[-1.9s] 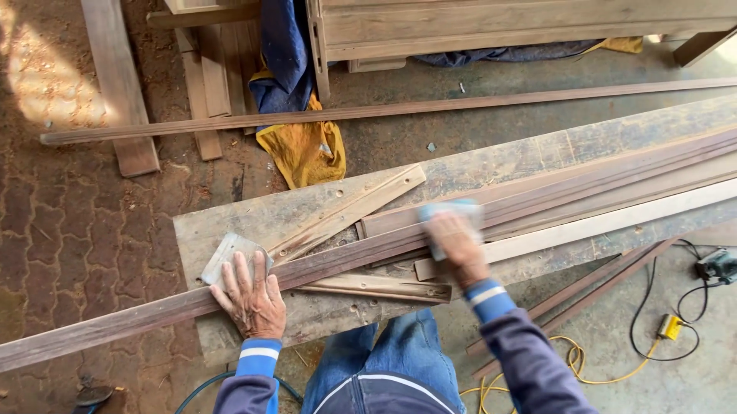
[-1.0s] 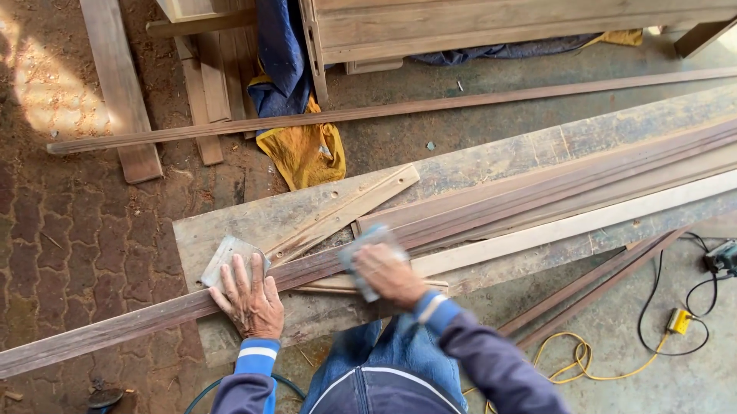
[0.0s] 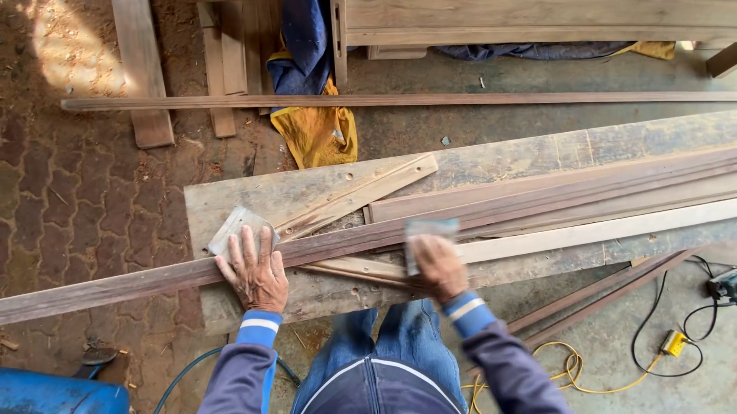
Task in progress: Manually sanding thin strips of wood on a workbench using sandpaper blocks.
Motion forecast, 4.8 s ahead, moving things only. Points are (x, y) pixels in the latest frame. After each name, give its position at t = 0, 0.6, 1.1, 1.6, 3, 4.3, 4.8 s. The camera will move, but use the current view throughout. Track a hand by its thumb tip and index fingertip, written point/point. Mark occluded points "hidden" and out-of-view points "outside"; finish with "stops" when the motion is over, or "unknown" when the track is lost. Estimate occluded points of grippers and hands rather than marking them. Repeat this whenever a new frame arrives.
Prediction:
blue folded sandpaper: (430, 237) (485, 222) (544, 209) (356, 235) (561, 176) (310, 242) (283, 252)
left hand: (278, 254)/(267, 229) (276, 255)/(264, 230) (274, 253)/(263, 229) (278, 253)/(267, 229) (272, 255)/(253, 235) unknown
right hand: (428, 254)/(418, 238) (471, 233)/(465, 227) (538, 216)/(535, 219) (364, 252)/(337, 234) (563, 192)/(560, 169) (324, 264)/(312, 251) (301, 266)/(291, 256)

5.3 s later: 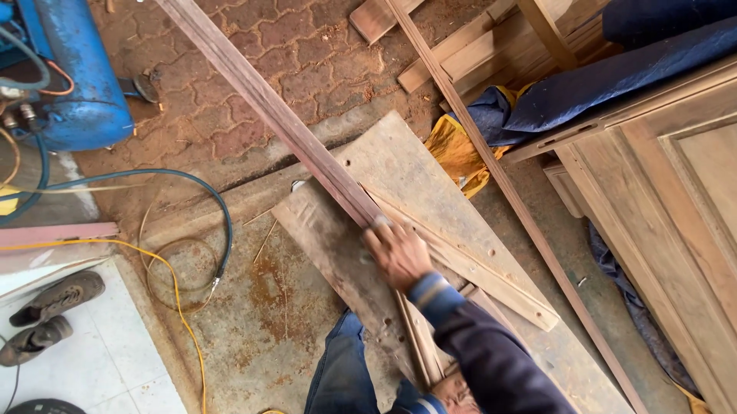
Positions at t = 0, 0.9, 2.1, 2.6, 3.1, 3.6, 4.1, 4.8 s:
blue folded sandpaper: (381, 227) outside (513, 388) (473, 334) (449, 322) outside outside outside
grey curled sandpaper sheet: hidden (452, 320) (408, 243) (405, 236) (410, 234) (484, 316) (502, 335) (500, 335)
long dark grooved wood strip: (378, 225) (428, 301) (416, 278) (423, 280) (421, 277) (444, 293) (461, 302) (450, 294)
left hand: outside/(489, 392) (451, 345)/(471, 323) (412, 270)/(425, 248) (410, 267)/(423, 246) (414, 269)/(423, 245) (472, 342)/(506, 325) (493, 360)/(522, 341) (492, 363)/(517, 341)
right hand: (369, 259)/(378, 234) outside (495, 391)/(498, 378) (468, 348)/(470, 337) (458, 342)/(461, 330) outside outside outside

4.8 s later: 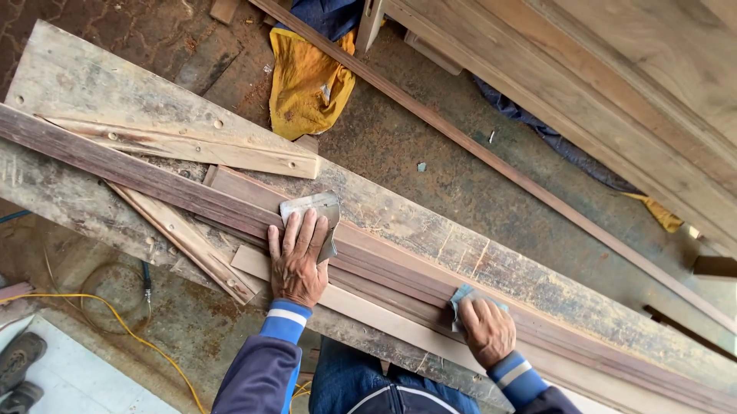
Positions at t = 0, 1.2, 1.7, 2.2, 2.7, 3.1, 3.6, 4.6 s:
blue folded sandpaper: (468, 304) (492, 322) (384, 267) (385, 279) (380, 284) (335, 259) (272, 233) (317, 257)
grey curled sandpaper sheet: (312, 221) (308, 221) (310, 220) (309, 228) (204, 181) stops
left hand: (326, 252)/(324, 218) (320, 250)/(317, 219) (323, 250)/(319, 218) (315, 257)/(314, 228) (223, 212)/(212, 177) stops
right hand: (448, 309)/(453, 294) (484, 330)/(484, 316) (400, 283)/(391, 267) (394, 290)/(390, 275) (375, 290)/(376, 280) (339, 270)/(336, 253) (291, 248)/(285, 234) (323, 265)/(319, 253)

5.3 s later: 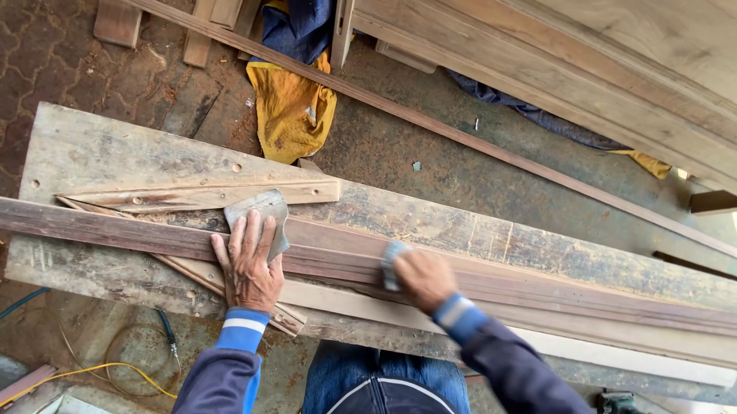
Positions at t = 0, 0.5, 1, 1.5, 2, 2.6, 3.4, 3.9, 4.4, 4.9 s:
blue folded sandpaper: (395, 262) (489, 276) (540, 298) (497, 298) (352, 270) (288, 255) (427, 283) (307, 259) (254, 249) (240, 250)
grey curled sandpaper sheet: (259, 220) (261, 218) (263, 216) (263, 219) (224, 215) (195, 215) (191, 215) (187, 216) (192, 215) (100, 200)
long dark grooved wood strip: (267, 255) (267, 255) (268, 253) (269, 254) (244, 251) (234, 250) (230, 252) (229, 252) (223, 249) (209, 251)
left hand: (280, 253)/(271, 220) (283, 249)/(275, 221) (282, 249)/(276, 220) (283, 248)/(277, 218) (249, 244)/(238, 212) (221, 246)/(203, 212) (219, 245)/(199, 211) (213, 244)/(195, 212) (214, 241)/(193, 211) (133, 219)/(111, 195)
right hand: (404, 273)/(401, 261) (491, 285)/(489, 276) (520, 294)/(525, 292) (489, 301)/(491, 295) (369, 279)/(363, 268) (311, 268)/(302, 257) (416, 290)/(411, 277) (316, 274)/(313, 259) (274, 260)/(265, 252) (251, 263)/(243, 252)

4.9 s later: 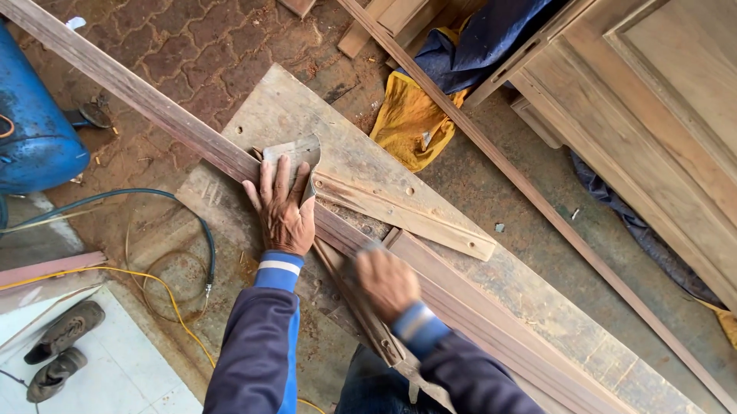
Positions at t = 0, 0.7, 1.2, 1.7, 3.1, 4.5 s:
blue folded sandpaper: (370, 254) (346, 242) (350, 247) (407, 266) (373, 250) (311, 185)
grey curled sandpaper sheet: (294, 164) (291, 161) (291, 159) (292, 162) (288, 170) (248, 87)
long dark grooved wood strip: (364, 252) (361, 242) (358, 242) (361, 244) (356, 247) (344, 224)
left hand: (312, 193)/(303, 163) (310, 189)/(301, 158) (309, 188)/(301, 158) (309, 187)/(301, 158) (308, 194)/(303, 167) (258, 124)/(262, 93)
right hand: (375, 270)/(372, 257) (359, 256)/(358, 249) (362, 257)/(360, 249) (407, 270)/(408, 258) (386, 263)/(385, 254) (317, 201)/(320, 195)

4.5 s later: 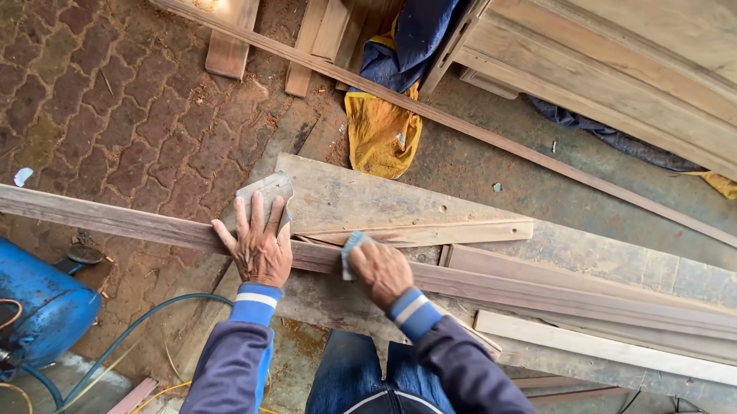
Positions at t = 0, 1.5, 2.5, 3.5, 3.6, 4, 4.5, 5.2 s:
blue folded sandpaper: (354, 252) (529, 281) (412, 284) (581, 305) (540, 293) (604, 284) (536, 284) (555, 299)
grey curled sandpaper sheet: (266, 200) (264, 196) (341, 220) (412, 235) (411, 233) (411, 234) (408, 233) (404, 231)
long dark grooved wood strip: (403, 274) (412, 273) (433, 282) (457, 284) (456, 283) (457, 283) (457, 281) (449, 280)
left hand: (288, 226)/(280, 199) (286, 223)/(278, 198) (361, 240)/(354, 215) (427, 263)/(424, 234) (427, 262)/(424, 234) (427, 262)/(424, 235) (423, 261)/(421, 232) (421, 266)/(420, 231)
right hand: (365, 263)/(366, 257) (522, 277)/(525, 284) (427, 293)/(427, 288) (579, 303)/(581, 301) (546, 297)/(545, 294) (596, 290)/(598, 287) (548, 293)/(547, 284) (548, 305)/(549, 296)

